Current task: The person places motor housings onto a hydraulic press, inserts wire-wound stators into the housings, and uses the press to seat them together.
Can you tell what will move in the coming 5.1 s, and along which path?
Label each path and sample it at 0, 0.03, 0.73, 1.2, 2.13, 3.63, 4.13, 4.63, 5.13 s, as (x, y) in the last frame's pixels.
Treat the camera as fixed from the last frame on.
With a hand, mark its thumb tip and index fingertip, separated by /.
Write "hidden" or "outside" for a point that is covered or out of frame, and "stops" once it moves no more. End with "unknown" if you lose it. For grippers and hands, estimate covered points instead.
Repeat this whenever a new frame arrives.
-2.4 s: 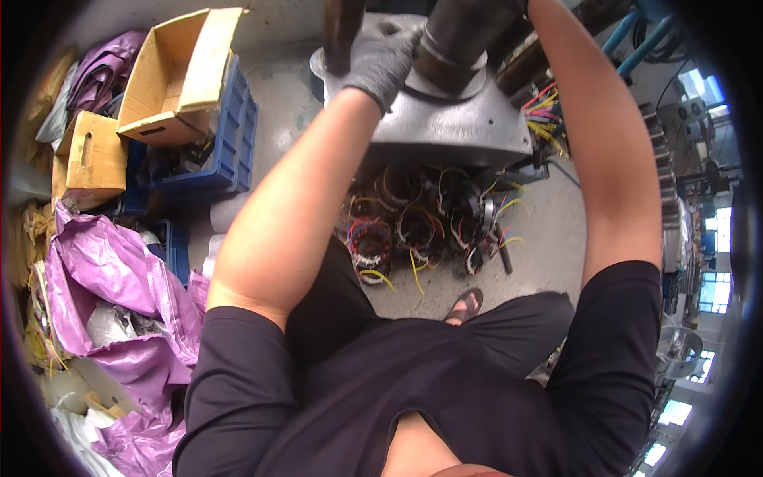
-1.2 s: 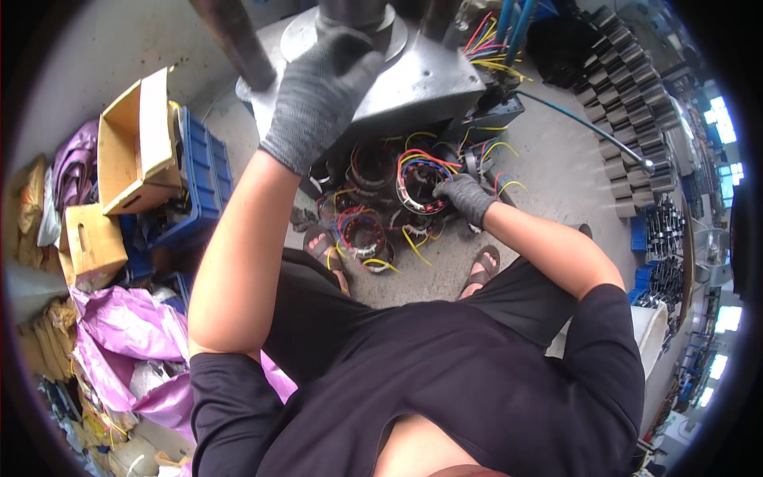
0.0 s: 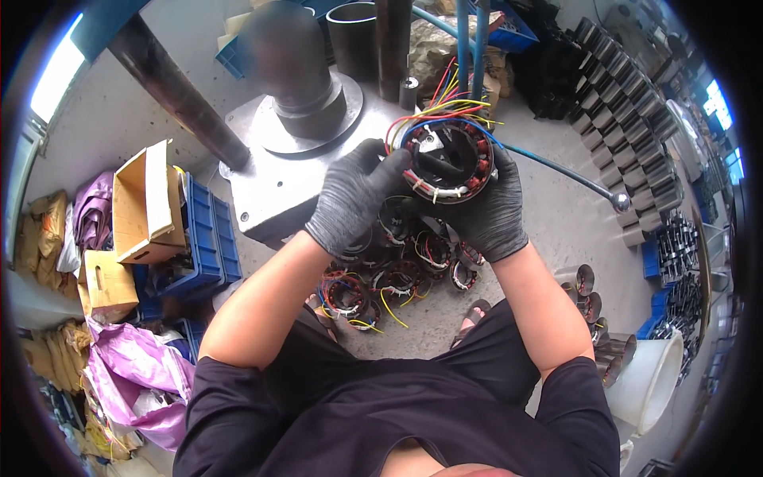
wire-wound stator with colored leads: (447, 160) (444, 163) (431, 169) (424, 183) (416, 190) (439, 192) (434, 210) (413, 189) (421, 192)
left hand: (411, 161)/(404, 152) (405, 155)/(397, 149) (410, 178)/(439, 167) (426, 180)/(411, 143) (426, 195)/(418, 146) (408, 228)/(441, 175) (411, 244)/(424, 194) (405, 230)/(411, 175) (415, 224)/(409, 181)
right hand: (479, 150)/(439, 130) (478, 153)/(437, 131) (469, 162)/(436, 146) (453, 199)/(427, 157) (455, 211)/(425, 163) (489, 209)/(442, 157) (489, 200)/(433, 174) (479, 154)/(443, 152) (456, 182)/(439, 153)

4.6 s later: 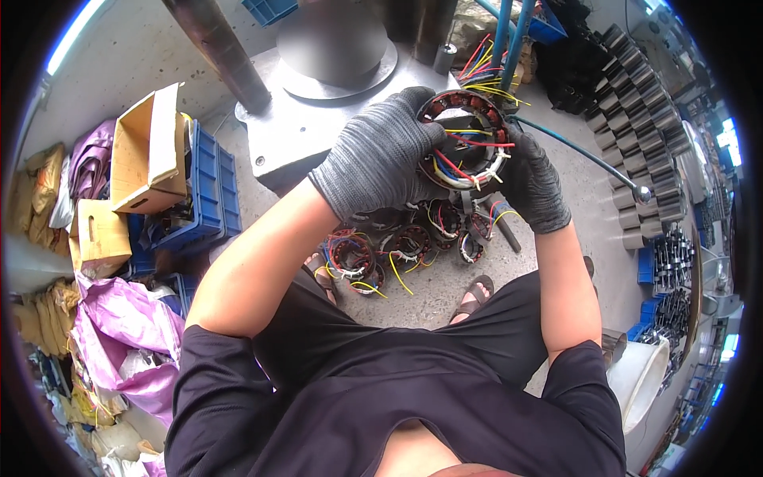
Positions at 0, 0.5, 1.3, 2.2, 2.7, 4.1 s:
wire-wound stator with colored leads: (465, 141) (471, 146) outside outside outside outside
left hand: (440, 185)/(455, 130) (450, 181)/(449, 137) outside outside outside (251, 285)/(244, 283)
right hand: (523, 122)/(481, 116) (497, 145)/(478, 116) (423, 174)/(404, 150) (418, 244)/(415, 212) (430, 245)/(424, 218) (560, 184)/(545, 168)

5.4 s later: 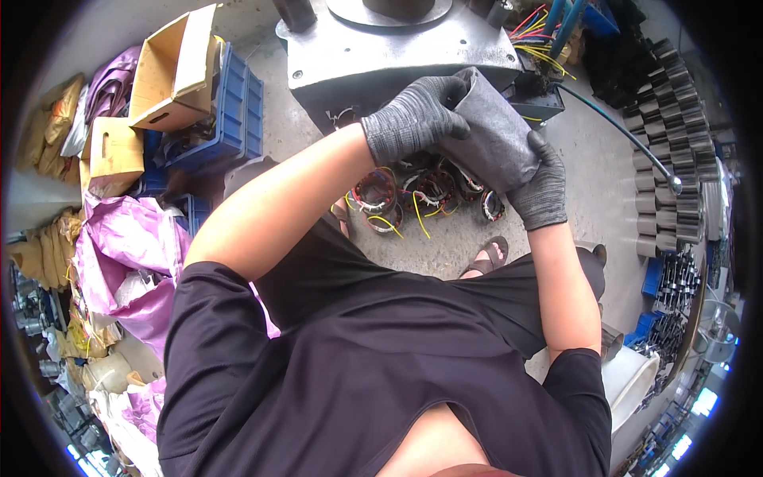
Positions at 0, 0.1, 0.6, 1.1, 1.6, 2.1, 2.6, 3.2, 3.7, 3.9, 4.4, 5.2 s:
cylindrical metal motor housing: (486, 131) (487, 141) (505, 125) (513, 155) (472, 210) (447, 249) (432, 260) stops
cylindrical metal motor housing: hidden hidden hidden hidden hidden hidden hidden hidden (258, 215) (271, 210) (215, 141) (492, 122)
gray wrapping paper: (486, 131) (487, 142) (505, 127) (514, 153) (481, 170) (473, 201) (502, 165) (571, 162) (571, 170) (547, 167) (509, 162) (528, 179)
gray wrapping paper: hidden hidden hidden hidden hidden hidden hidden hidden (258, 215) (271, 210) (215, 141) (490, 119)
left hand: (467, 131)/(476, 97) (469, 98)/(467, 105) (498, 97)/(502, 96) (450, 169)/(465, 161) (465, 105)/(472, 91) (452, 184)/(463, 167) (509, 156)/(516, 129) (253, 44)/(263, 43) (235, 209)/(221, 220) (257, 200)/(246, 199) (209, 160)/(195, 140) (445, 72)/(466, 68)
right hand: (533, 131)/(511, 122) (532, 148)/(514, 134) (560, 146)/(537, 129) (567, 161)/(544, 148) (508, 183)/(499, 173) (466, 237)/(470, 232) (546, 138)/(529, 118) (592, 127)/(599, 105) (584, 138)/(594, 117) (553, 131)/(563, 98) (548, 139)/(523, 106) (561, 160)/(540, 121)

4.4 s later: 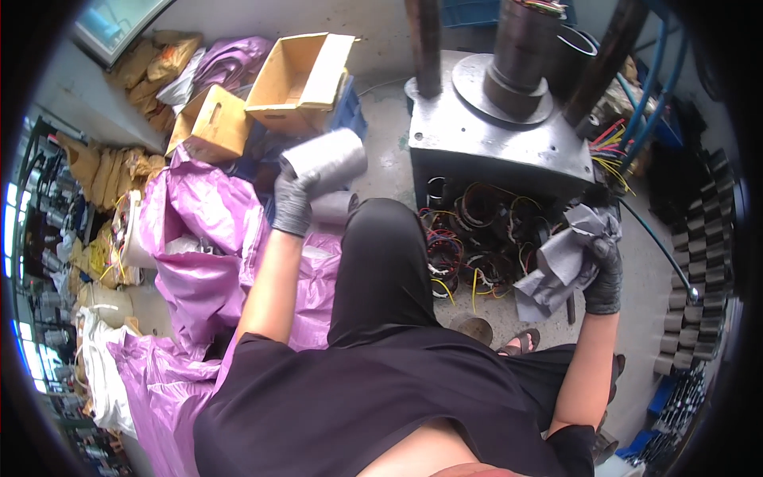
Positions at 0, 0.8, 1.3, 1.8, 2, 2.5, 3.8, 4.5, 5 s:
cylindrical metal motor housing: (324, 161) (562, 223) (560, 231) (568, 238) (571, 228) (568, 230) (508, 325) hidden hidden
gray wrapping paper: (565, 259) (576, 276) (584, 272) (597, 282) (592, 290) (564, 308) (504, 317) (587, 261) (557, 252)
gray wrapping paper: (324, 161) (558, 219) (561, 226) (576, 235) (579, 236) (566, 242) (524, 244) (503, 298) (495, 295)
left hand: (316, 176)/(308, 153) (538, 176)/(553, 175) (544, 236)/(567, 225) (515, 259)/(529, 239) (526, 228)/(536, 211) (532, 204)/(543, 177) (527, 216)/(545, 205) (545, 270)/(560, 222) (560, 242)/(568, 202)
right hand: (599, 245)/(587, 214) (605, 264)/(597, 229) (605, 250)/(605, 227) (622, 253)/(624, 239) (618, 257)/(621, 241) (610, 264)/(612, 256) (513, 305)/(515, 304) (597, 250)/(606, 228) (558, 236)/(558, 217)

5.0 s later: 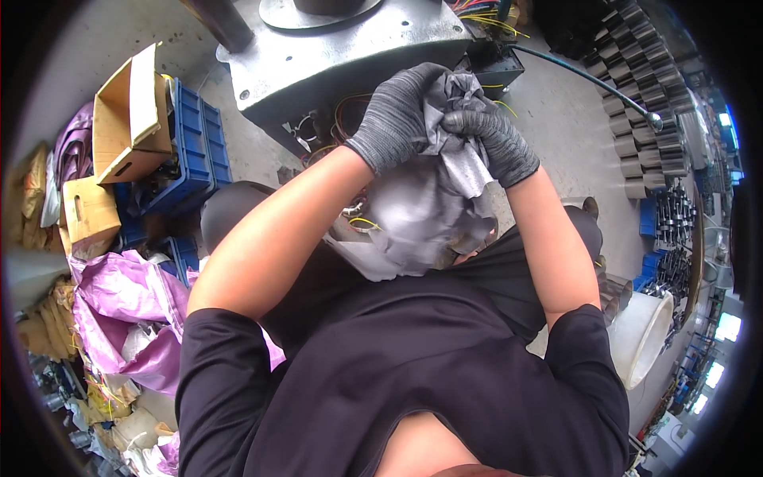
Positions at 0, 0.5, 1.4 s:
gray wrapping paper: (459, 131) (533, 80) (475, 123)
gray wrapping paper: (411, 215) (472, 79) (458, 194)
left hand: (457, 118)/(445, 70) (446, 124)/(418, 68) (472, 134)/(463, 68)
right hand: (451, 112)/(441, 92) (559, 70)/(560, 62) (486, 111)/(464, 80)

